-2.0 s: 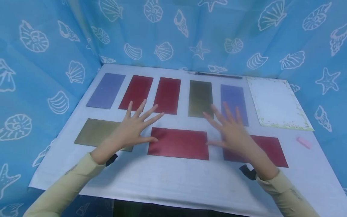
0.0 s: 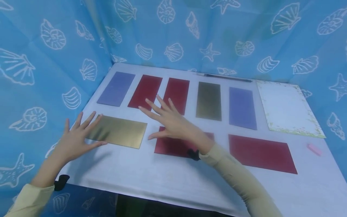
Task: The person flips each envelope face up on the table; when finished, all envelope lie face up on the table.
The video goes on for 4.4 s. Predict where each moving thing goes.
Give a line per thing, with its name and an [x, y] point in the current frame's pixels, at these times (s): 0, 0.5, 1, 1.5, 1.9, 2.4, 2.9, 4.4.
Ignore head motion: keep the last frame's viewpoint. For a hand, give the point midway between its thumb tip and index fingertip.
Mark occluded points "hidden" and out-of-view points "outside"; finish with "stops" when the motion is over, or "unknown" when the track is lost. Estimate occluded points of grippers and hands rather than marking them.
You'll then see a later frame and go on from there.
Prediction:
gold envelope: [117, 131] [117, 131] [117, 131] [116, 131] [116, 132] [116, 131] [115, 129] [114, 119]
left hand: [109, 129] [99, 130] [99, 133] [102, 133] [101, 134] [99, 132] [97, 129] [87, 118]
right hand: [149, 122] [134, 125] [136, 138] [140, 141] [140, 142] [141, 141] [142, 138] [143, 116]

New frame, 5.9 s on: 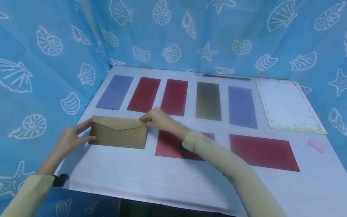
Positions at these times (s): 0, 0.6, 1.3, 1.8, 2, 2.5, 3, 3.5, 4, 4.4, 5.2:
left hand: [100, 128] [103, 130] [108, 138] [107, 142] [106, 142] [105, 141] [116, 142] [132, 143] [142, 145] [147, 144] [166, 136]
right hand: [146, 122] [147, 126] [146, 139] [147, 145] [146, 145] [146, 146] [154, 145] [163, 144] [175, 142] [188, 140] [207, 141]

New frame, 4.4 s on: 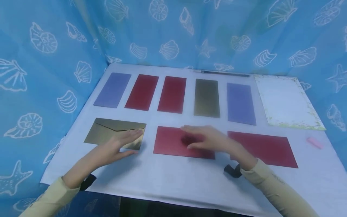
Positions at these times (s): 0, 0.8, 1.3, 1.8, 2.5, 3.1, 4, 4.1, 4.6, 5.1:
red envelope: [184, 142] [184, 142] [184, 142] [184, 142] [185, 141] [186, 138] [188, 127] [189, 128] [189, 132] [188, 134]
left hand: [145, 142] [164, 134] [168, 138] [164, 143] [165, 144] [164, 140] [165, 120] [165, 119] [168, 120] [169, 121]
right hand: [186, 138] [205, 138] [210, 141] [210, 147] [209, 149] [213, 148] [219, 130] [220, 129] [217, 124] [214, 125]

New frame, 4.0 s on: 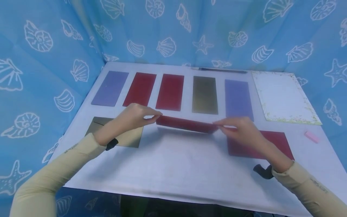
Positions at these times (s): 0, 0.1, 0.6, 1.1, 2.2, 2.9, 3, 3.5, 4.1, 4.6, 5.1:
red envelope: [186, 124] [186, 126] [187, 129] [186, 131] [184, 136] stops
left hand: [163, 117] [163, 117] [166, 118] [167, 118] [167, 123] [165, 141] [165, 141] [173, 130] [202, 136] [220, 144] [233, 149]
right hand: [217, 127] [217, 126] [215, 121] [211, 122] [211, 129] [212, 146] [212, 146] [219, 138] [236, 140] [252, 144] [264, 149]

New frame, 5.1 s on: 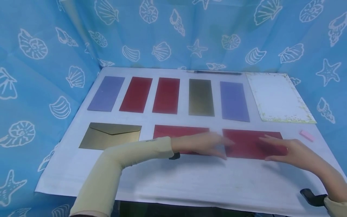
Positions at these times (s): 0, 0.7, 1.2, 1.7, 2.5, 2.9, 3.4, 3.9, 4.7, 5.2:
red envelope: [255, 145] [255, 145] [256, 145] [259, 143] [263, 136] [264, 144] [259, 146] [255, 147] stops
left hand: [230, 150] [236, 149] [235, 149] [236, 146] [238, 131] [236, 129] [233, 130] [228, 130] [227, 142] [227, 148]
right hand: [260, 149] [271, 152] [271, 152] [279, 151] [293, 137] [290, 136] [280, 136] [272, 136] [268, 139] [266, 146]

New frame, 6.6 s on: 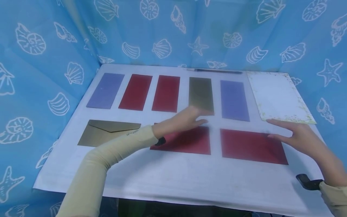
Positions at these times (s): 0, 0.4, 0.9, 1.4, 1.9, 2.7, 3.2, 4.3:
left hand: [213, 117] [212, 118] [213, 118] [216, 119] [219, 117] [227, 114] [226, 115] [229, 111]
right hand: [266, 127] [264, 127] [258, 122] [253, 119] [250, 114] [246, 109] [242, 110] [242, 114]

